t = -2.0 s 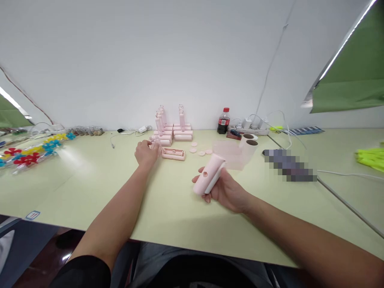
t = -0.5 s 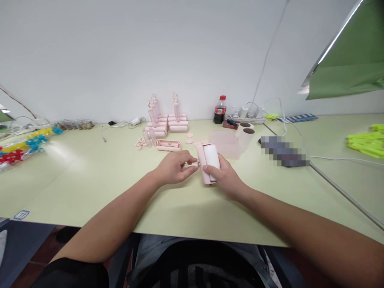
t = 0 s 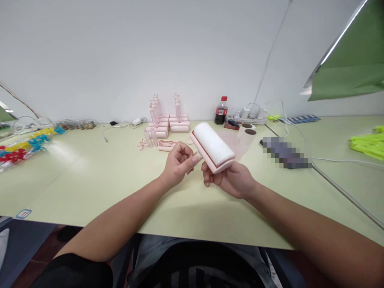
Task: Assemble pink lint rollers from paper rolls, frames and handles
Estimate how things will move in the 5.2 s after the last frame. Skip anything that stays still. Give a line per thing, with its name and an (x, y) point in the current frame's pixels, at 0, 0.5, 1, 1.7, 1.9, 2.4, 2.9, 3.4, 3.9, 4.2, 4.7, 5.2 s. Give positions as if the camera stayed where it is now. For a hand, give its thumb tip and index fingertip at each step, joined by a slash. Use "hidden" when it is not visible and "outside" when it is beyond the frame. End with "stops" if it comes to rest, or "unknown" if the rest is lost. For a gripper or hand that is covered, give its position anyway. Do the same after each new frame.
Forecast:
pink lint roller head with white roll: (212, 147) (234, 148) (246, 152) (256, 160) (257, 159) (265, 165) (262, 163) (267, 158) (258, 157) (271, 154) (197, 174) (186, 158)
clear pink roller handle: (197, 158) (209, 163) (214, 161) (220, 163) (222, 164) (226, 168) (224, 167) (227, 166) (223, 161) (231, 162) (215, 182) (202, 172)
pink heart-loop handle cap: hidden hidden (140, 145) (196, 165) (200, 168) (202, 170) (200, 170) (204, 170) (201, 164) (206, 170) (211, 178) (215, 187)
translucent pink roller cover: (225, 149) (225, 149) (225, 149) (225, 149) (225, 149) (225, 149) (225, 149) (225, 149) (225, 149) (225, 149) (229, 152) (197, 129)
left hand: (199, 159)/(188, 157) (156, 136)/(153, 138) (144, 144)/(140, 147) (205, 167)/(196, 174) (205, 166)/(197, 180) (205, 165)/(198, 180) (207, 167)/(199, 180) (206, 167)/(201, 182) (202, 160)/(198, 173) (184, 149)/(182, 154) (219, 157)/(221, 148) (176, 137)/(177, 136)
right hand: (214, 161)/(205, 167) (208, 159)/(206, 161) (209, 161)/(212, 158) (213, 158)/(209, 161) (213, 159)/(208, 164) (214, 165)/(209, 167) (213, 163)/(208, 168) (213, 166)/(210, 168) (209, 164)/(210, 160) (213, 161)/(218, 164) (203, 186)/(205, 184) (198, 181)/(199, 177)

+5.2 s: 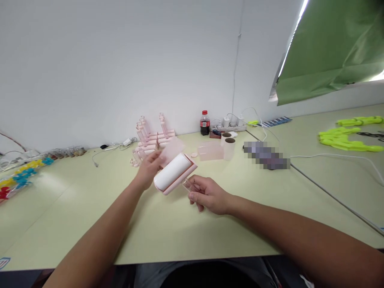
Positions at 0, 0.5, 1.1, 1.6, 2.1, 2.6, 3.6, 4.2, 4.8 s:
pink lint roller head with white roll: (175, 174) (179, 166) (191, 161) (168, 142) (170, 147) (174, 146) (167, 148) stops
clear pink roller handle: (191, 186) (197, 186) (202, 179) (165, 129) (169, 130) (172, 130) (164, 134) stops
pink heart-loop handle cap: (205, 199) (211, 207) (215, 202) (165, 121) (177, 125) (173, 121) (162, 122) stops
translucent pink roller cover: (172, 150) (170, 163) (190, 157) (170, 139) (172, 143) (176, 143) (167, 145) stops
left hand: (163, 154)/(165, 153) (168, 167)/(171, 159) (204, 191)/(210, 189) (165, 131)/(164, 130) (174, 132)/(174, 131) (172, 129)/(171, 129) (128, 137)/(133, 133) (134, 146)/(138, 142) (129, 152)/(132, 146)
right hand: (188, 196)/(190, 191) (188, 187)/(191, 187) (196, 168)/(198, 180) (191, 174)/(187, 181) (188, 178)/(187, 184) (187, 180)/(186, 186) (186, 186)/(186, 191) (210, 158)/(210, 154) (225, 149)/(236, 143)

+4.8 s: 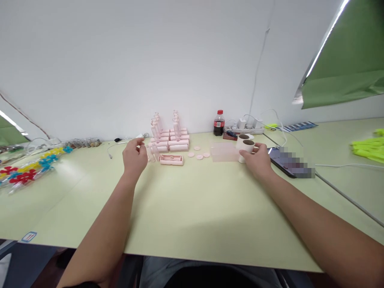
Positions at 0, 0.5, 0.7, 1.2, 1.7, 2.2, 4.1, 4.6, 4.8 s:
white paper roll: (247, 150) (234, 153) (226, 158) (228, 156) (223, 160) (225, 158) (222, 163) (215, 165) (214, 165)
pink round end disc: (200, 157) (200, 157) (200, 157) (200, 157) (202, 174) (201, 171) hidden hidden hidden
pink round end disc: (191, 154) (191, 154) (191, 154) (191, 154) (191, 154) (191, 154) (192, 152) (201, 146) (204, 151)
left hand: (142, 147)/(145, 141) (138, 153)/(138, 142) (148, 150)/(149, 143) (204, 162)/(200, 161) (203, 177)/(203, 172) (206, 165)/(197, 171) (194, 157)/(195, 156) (200, 141)/(203, 138) (209, 148)/(206, 150)
right hand: (238, 151)/(251, 146) (230, 152)/(236, 149) (221, 159)/(226, 154) (224, 157)/(229, 152) (221, 159)/(224, 153) (226, 153)/(230, 147) (213, 169)/(213, 164) (209, 174)/(212, 172) (209, 175)/(213, 174)

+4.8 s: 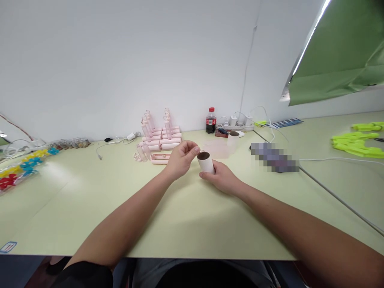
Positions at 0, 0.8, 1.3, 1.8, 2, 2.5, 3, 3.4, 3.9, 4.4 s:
white paper roll: (206, 163) (217, 154) (220, 153) (211, 161) stops
pink round end disc: (196, 150) (217, 145) (223, 143) (212, 152) stops
pink round end disc: (198, 152) (198, 151) (196, 162) hidden hidden hidden hidden hidden hidden hidden
left hand: (200, 146)/(198, 148) (196, 150)/(200, 146) (197, 166)/(197, 168) (192, 173)/(193, 171) (192, 173)/(193, 174) (192, 173)/(193, 173) (193, 173)/(194, 173) (192, 173)/(194, 174) (192, 174)/(192, 179) (192, 173)/(194, 175)
right hand: (201, 173)/(205, 172) (207, 162)/(210, 161) (208, 159)/(213, 155) (205, 168)/(209, 165) (208, 168)/(211, 161) (212, 160)/(222, 141) (205, 175)/(202, 173) (198, 188)/(195, 187) stops

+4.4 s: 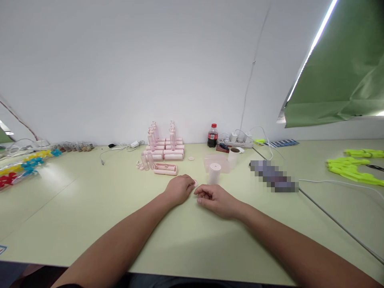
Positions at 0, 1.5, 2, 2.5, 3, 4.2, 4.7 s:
pink roller frame: (166, 170) (166, 170) (166, 170) (166, 176) stops
left hand: (193, 186)/(194, 188) (145, 153)/(142, 144) (154, 156)/(157, 155) (172, 180)/(172, 184) (159, 168)/(162, 169) (142, 177)/(140, 176) (144, 177)/(142, 175)

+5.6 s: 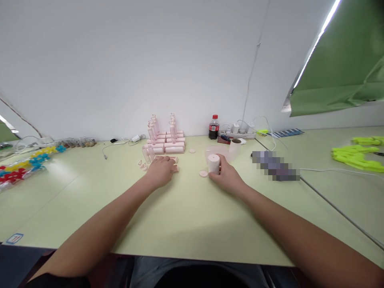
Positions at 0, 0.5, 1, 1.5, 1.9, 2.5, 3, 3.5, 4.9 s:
white paper roll: (214, 164) (212, 167) (209, 170) (199, 180) (197, 183) (203, 187) (202, 189) (201, 186) (221, 168)
pink roller frame: (167, 169) (173, 176) (183, 180) (190, 182) (190, 184) (199, 183) (199, 184) (197, 181) (220, 173)
pink round end disc: (214, 158) (211, 162) (213, 158) (201, 165) hidden hidden hidden hidden hidden
left hand: (169, 169)/(171, 167) (177, 181)/(174, 181) (190, 162)/(190, 162) (193, 162)/(191, 162) (198, 168)/(195, 164) (205, 182)/(208, 172) (204, 177)/(207, 174) (204, 178)/(204, 168) (144, 157)/(144, 157)
right hand: (210, 172)/(212, 159) (207, 172)/(209, 166) (206, 167)/(210, 159) (196, 180)/(199, 166) (195, 186)/(197, 164) (205, 169)/(191, 177) (205, 170)/(193, 176) (205, 171)/(193, 177) (216, 170)/(218, 165)

